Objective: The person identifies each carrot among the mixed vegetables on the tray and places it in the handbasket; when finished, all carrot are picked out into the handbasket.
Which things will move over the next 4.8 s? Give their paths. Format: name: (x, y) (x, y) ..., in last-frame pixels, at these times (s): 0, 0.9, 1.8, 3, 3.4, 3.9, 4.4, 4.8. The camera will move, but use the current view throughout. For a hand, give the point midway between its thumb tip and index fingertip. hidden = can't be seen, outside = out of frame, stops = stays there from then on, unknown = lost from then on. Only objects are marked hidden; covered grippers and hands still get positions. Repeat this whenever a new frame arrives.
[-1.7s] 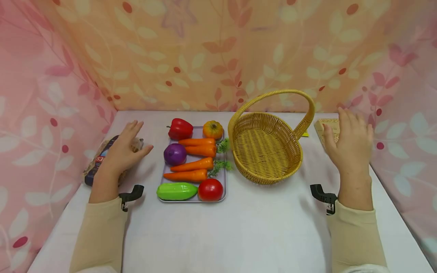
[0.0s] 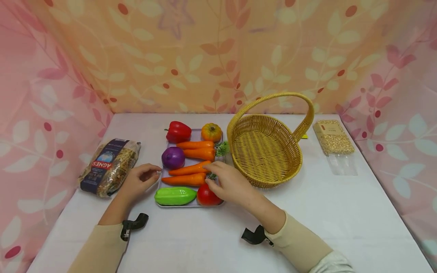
orange toy carrot: (186, 180) (186, 180) (186, 181) (197, 160) (228, 142) (288, 127) (324, 129) (292, 133)
right hand: (203, 175) (210, 176) (210, 176) (218, 165) (255, 155) (312, 146) (343, 144) (304, 141)

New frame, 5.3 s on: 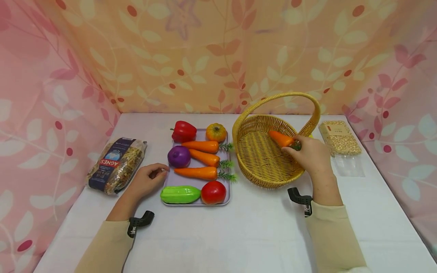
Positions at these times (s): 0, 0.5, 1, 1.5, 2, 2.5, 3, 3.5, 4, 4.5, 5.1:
orange toy carrot: (282, 140) (275, 145) stops
orange toy carrot: (199, 173) (199, 173) (199, 173) (199, 173) (199, 173) (199, 173) (197, 174) (197, 174) (196, 173) (200, 158) (248, 142)
right hand: (289, 144) (282, 158) (285, 146) (286, 140) (244, 147) (209, 166) (207, 171) (212, 173) (208, 171) (221, 160) (277, 149)

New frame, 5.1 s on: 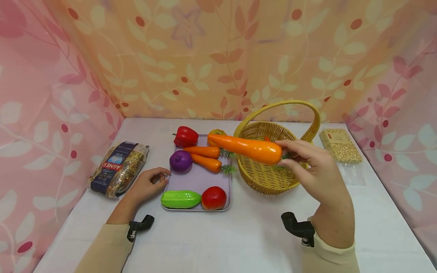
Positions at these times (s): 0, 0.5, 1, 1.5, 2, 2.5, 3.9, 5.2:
orange toy carrot: (249, 148) (296, 142) (297, 142) (281, 149) stops
orange toy carrot: (207, 163) (207, 163) (207, 163) (207, 163) (207, 163) (207, 163) (206, 162) (215, 149)
right hand: (277, 155) (324, 150) (312, 145) (292, 155) (296, 146) (298, 135) (215, 165) (225, 159)

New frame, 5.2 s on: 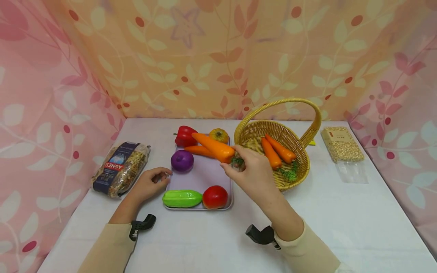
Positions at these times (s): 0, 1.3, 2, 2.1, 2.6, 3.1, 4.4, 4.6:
orange toy carrot: (216, 148) (308, 139) (268, 143) (265, 145) (259, 151) stops
right hand: (225, 158) (325, 146) (273, 149) (270, 153) (263, 157) (270, 143) (204, 160) (211, 156)

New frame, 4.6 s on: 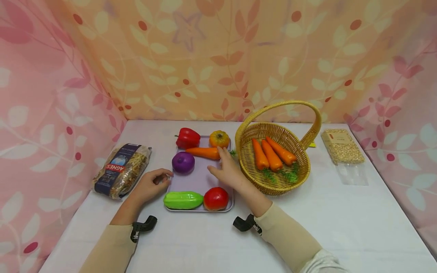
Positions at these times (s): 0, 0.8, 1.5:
right hand: (212, 157) (220, 167) (219, 165)

